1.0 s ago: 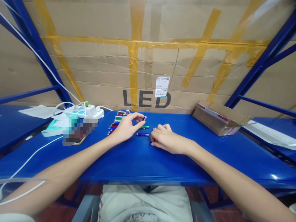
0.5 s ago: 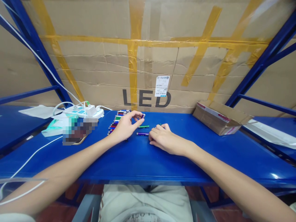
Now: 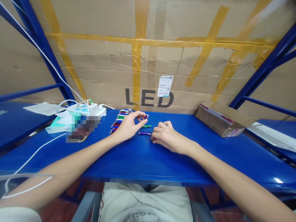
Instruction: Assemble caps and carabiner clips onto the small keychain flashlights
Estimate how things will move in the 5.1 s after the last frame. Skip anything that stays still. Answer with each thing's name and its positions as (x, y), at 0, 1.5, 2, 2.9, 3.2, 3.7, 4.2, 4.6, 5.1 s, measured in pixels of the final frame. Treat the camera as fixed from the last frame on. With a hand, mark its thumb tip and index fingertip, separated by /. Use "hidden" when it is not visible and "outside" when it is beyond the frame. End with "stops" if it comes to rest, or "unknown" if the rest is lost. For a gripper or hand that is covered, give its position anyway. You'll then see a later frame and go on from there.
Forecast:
purple keychain flashlight body: (144, 117) (150, 125) (151, 127) (151, 128) (150, 127) (150, 128) (149, 126) (151, 127) (148, 126)
silver button battery: hidden (157, 122) (155, 125) (154, 128) (154, 127) (153, 127) stops
left hand: (148, 120)/(147, 117) (154, 129)/(153, 126) (154, 130)/(152, 128) (154, 131)/(153, 129) (153, 131)/(152, 128) (154, 131)/(152, 129) (153, 129)/(152, 127) (153, 130)/(152, 128) (151, 129)/(150, 128)
right hand: (153, 139)/(154, 143) (158, 124)/(158, 121) (156, 127)/(156, 123) (154, 128)/(157, 127) (154, 127)/(157, 127) (153, 127)/(156, 127) (157, 126)/(159, 124) (156, 128)/(156, 128) (160, 124)/(160, 123)

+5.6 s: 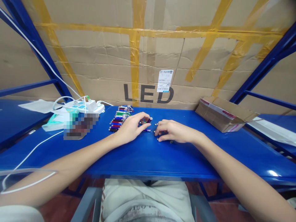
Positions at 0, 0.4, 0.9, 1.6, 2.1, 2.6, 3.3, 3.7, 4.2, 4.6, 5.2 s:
purple keychain flashlight body: (148, 120) (147, 121) (147, 120) (147, 120) (147, 120) (147, 120) (147, 120) (147, 120) (147, 120) (148, 120) (151, 125)
silver button battery: hidden hidden hidden hidden (155, 139) hidden hidden hidden hidden (155, 135) (155, 123)
right hand: (157, 141)/(157, 138) (156, 138)/(158, 138) (156, 140)/(160, 139) (154, 138)/(157, 138) (158, 139)/(157, 141) (157, 141)/(160, 141) (155, 139)/(156, 141) (153, 137)/(154, 141) (153, 141)/(155, 141) (156, 136)/(157, 137) (158, 124)/(157, 124)

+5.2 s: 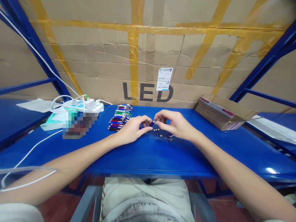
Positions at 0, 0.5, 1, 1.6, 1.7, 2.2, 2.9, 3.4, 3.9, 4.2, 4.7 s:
silver button battery: (161, 136) (161, 136) (161, 136) (161, 136) (161, 136) (160, 136) (159, 136) (158, 129) (159, 126) (159, 125) (158, 123)
right hand: (157, 122)/(156, 122) (156, 123)/(155, 123) (156, 124)/(155, 124) (157, 123)/(157, 123) (159, 121)/(159, 120) (161, 136)/(162, 135) (162, 137)/(162, 137) (161, 131)/(161, 130) (161, 127)/(161, 127) (160, 126)/(162, 126) (158, 124)/(161, 123)

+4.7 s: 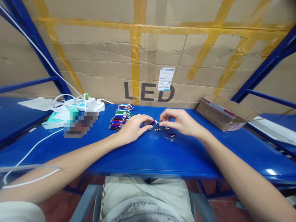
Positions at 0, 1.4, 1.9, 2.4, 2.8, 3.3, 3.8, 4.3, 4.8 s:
flashlight end cap with ring: (172, 140) (172, 140) (172, 140) (172, 140) (172, 140) (172, 140) (172, 139) (163, 125) (160, 121)
right hand: (160, 124)/(162, 123) (154, 125)/(159, 124) (156, 126)/(159, 123) (157, 125)/(157, 123) (157, 126)/(157, 123) (160, 123)/(159, 122) (171, 141)/(172, 140) (164, 126)/(167, 127) (160, 122)/(163, 121)

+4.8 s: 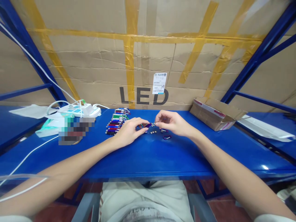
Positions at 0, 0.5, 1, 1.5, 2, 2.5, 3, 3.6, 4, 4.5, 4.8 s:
right hand: (155, 125)/(158, 124) (154, 124)/(156, 125) (154, 124)/(155, 125) (152, 124)/(154, 125) (150, 125)/(153, 127) (150, 127)/(154, 130) (151, 126)/(156, 128) (151, 123)/(154, 124) (154, 124)/(153, 124) (152, 125)/(153, 127) (151, 126)/(154, 127)

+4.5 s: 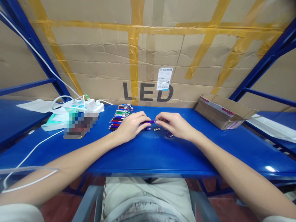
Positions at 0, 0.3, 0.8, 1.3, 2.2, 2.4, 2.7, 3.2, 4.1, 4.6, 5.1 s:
purple carabiner clip: (170, 135) (170, 135) (170, 135) (170, 135) (170, 135) (170, 135) (170, 135) (170, 134) (165, 121) (158, 120) (158, 119)
right hand: (156, 122)/(157, 124) (155, 122)/(158, 124) (153, 123)/(158, 126) (154, 122)/(157, 123) (154, 123)/(158, 125) (153, 123)/(158, 125) (153, 122)/(158, 125) (170, 138)/(173, 136) (164, 121)/(167, 123) (158, 124)/(155, 121) (157, 122)/(153, 121)

